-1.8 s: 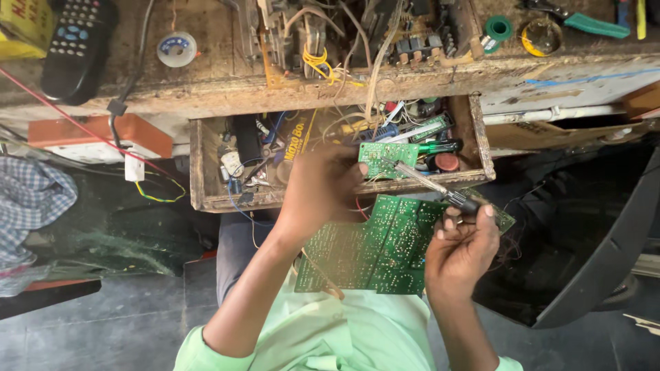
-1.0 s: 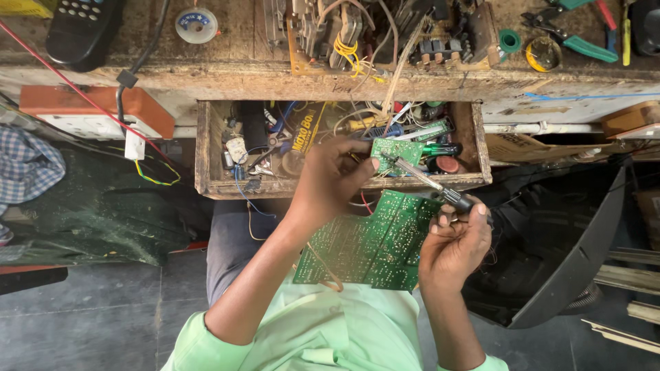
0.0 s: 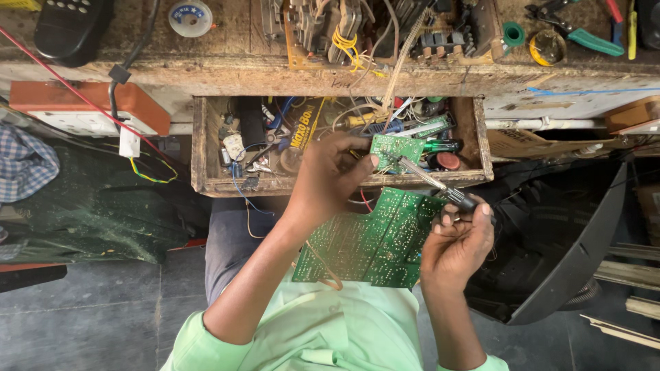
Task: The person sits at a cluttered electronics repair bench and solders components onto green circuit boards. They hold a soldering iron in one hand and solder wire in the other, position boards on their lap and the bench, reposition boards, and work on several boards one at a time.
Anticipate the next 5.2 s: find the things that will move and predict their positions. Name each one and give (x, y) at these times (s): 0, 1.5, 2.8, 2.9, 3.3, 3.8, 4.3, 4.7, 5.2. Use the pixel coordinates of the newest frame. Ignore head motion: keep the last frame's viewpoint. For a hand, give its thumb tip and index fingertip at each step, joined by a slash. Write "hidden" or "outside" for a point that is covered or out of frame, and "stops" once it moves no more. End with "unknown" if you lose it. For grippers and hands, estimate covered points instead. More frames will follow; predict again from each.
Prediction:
soldering iron with black handle: (444, 190) (516, 206) hidden hidden hidden hidden (505, 279) (431, 215) (476, 197)
small green and tan circuit board with white knob: (396, 154) (378, 144) (354, 151) stops
small green circuit board with ribbon cable: hidden hidden hidden hidden hidden hidden (268, 238) (321, 259) (402, 244)
left hand: (375, 160)/(373, 148) (354, 154)/(358, 133) (304, 229)/(308, 213) (285, 287)/(292, 268) (283, 243)/(287, 214) (318, 210)/(322, 195) (257, 251)/(245, 237) (312, 283)/(303, 286) (372, 286)/(389, 278)
right hand: (490, 211)/(471, 200) (560, 239)/(537, 235) (542, 249)/(531, 242) (540, 253)/(527, 246) (515, 258)/(499, 238) (530, 248)/(509, 228) (486, 275)/(502, 257) (379, 308)/(426, 251) (402, 258)/(467, 239)

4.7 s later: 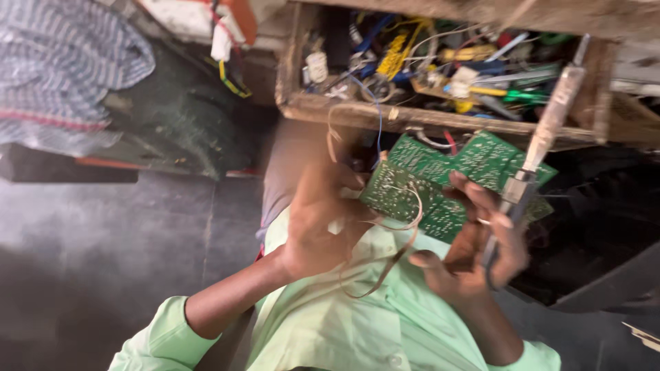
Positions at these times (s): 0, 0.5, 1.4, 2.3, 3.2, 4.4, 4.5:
soldering iron with black handle: (534, 160) (588, 153) (521, 121) (471, 203) (467, 206) (452, 214) (451, 213)
small green circuit board with ribbon cable: (392, 192) (477, 195) (426, 175) (388, 158) (395, 159) (386, 158) (386, 157)
left hand: (376, 215)/(372, 213) (431, 233)/(452, 227) (397, 166)/(411, 166) (369, 163)/(390, 156) (373, 168)/(383, 166) (367, 158)/(387, 159) (368, 161)/(388, 156)
right hand: (449, 247)/(515, 200) (475, 209)/(561, 198) (431, 184)/(490, 164) (515, 229)/(500, 214) (512, 235)/(502, 215) (483, 248)/(484, 221) (481, 248)/(480, 223)

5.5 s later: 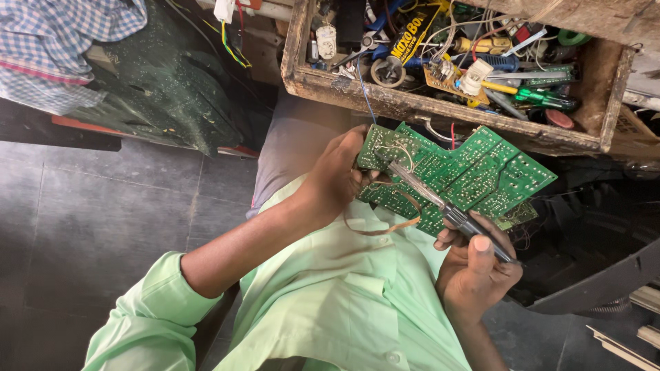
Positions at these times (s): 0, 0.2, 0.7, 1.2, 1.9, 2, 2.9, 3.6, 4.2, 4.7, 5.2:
soldering iron with black handle: (445, 207) (446, 209) (447, 211) (448, 210) (509, 217) (546, 215) (658, 162) (626, 166) outside outside outside
small green circuit board with ribbon cable: (384, 149) (383, 150) (383, 152) (384, 152) (342, 151) stops
left hand: (374, 166)/(382, 142) (367, 164)/(384, 149) (371, 162)/(375, 156) (373, 163)/(382, 154) (321, 112)/(319, 104) (308, 95)/(303, 84) (588, 162)/(572, 163) (641, 190)/(625, 191) outside unknown
right hand: (482, 242)/(471, 218) (484, 243)/(475, 221) (485, 245)/(474, 221) (487, 244)/(477, 220) (559, 249)/(537, 226) (597, 247)/(571, 227) (622, 215)/(657, 197) (599, 200)/(630, 203) outside outside outside

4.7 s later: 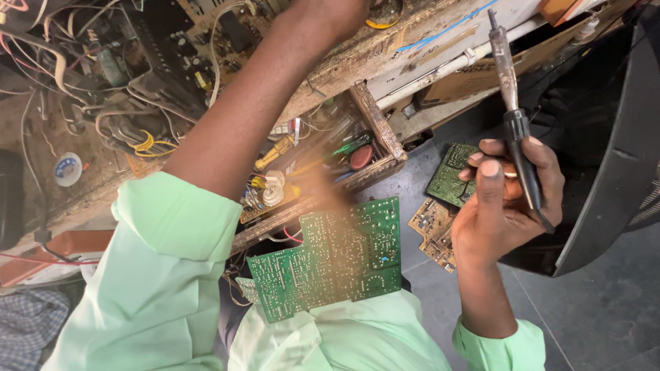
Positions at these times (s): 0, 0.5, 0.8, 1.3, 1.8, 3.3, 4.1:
soldering iron with black handle: (514, 115) (484, 94) (474, 73) (459, 83) (452, 84) (448, 82) (484, 61)
tiny electronic component: hidden hidden (386, 5) (387, 20) (383, 23) (384, 24) (385, 2)
right hand: (490, 165)/(525, 147) (527, 136)/(512, 111) (518, 107)/(501, 85) (510, 112)/(489, 89) (502, 111)/(483, 89) (492, 105)/(474, 89) (522, 90)/(508, 70)

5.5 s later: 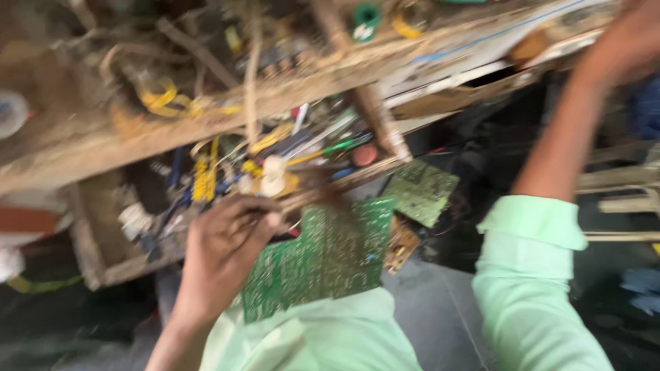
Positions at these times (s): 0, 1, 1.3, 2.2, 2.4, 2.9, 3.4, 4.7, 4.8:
metal tweezers: hidden hidden (315, 125) (311, 224) (307, 230) (316, 224) (325, 218) (338, 237) (338, 238)
left hand: (273, 221)/(278, 209) (268, 217)/(257, 200) (272, 222)/(265, 204) (301, 240)/(296, 234) (304, 244)/(294, 233) (304, 237)/(301, 233) (314, 235)/(311, 223) (322, 253)/(321, 241) (323, 254)/(322, 242)
right hand: outside (333, 147)/(323, 130) (352, 139)/(330, 117) (319, 233)/(312, 232) (314, 239)/(312, 238) (321, 238)/(314, 227) (335, 228)/(326, 230) (334, 235)/(341, 225) (334, 234)/(341, 227)

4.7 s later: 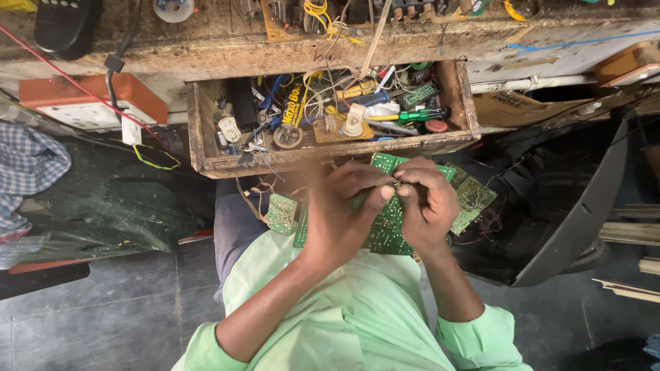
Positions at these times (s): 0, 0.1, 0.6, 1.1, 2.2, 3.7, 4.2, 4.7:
metal tweezers: (400, 185) (400, 186) (403, 191) (404, 192) hidden hidden (528, 74) hidden
left hand: (387, 191)/(387, 182) (387, 192)/(387, 184) (391, 197)/(391, 189) (389, 198)/(390, 189) outside unknown
right hand: (397, 183)/(405, 176) (398, 182)/(405, 177) (405, 188)/(411, 184) (402, 186)/(410, 185) (513, 38)/(554, 11) (600, 15)/(599, 14) (543, 80)/(544, 75) (375, 133)/(377, 127)

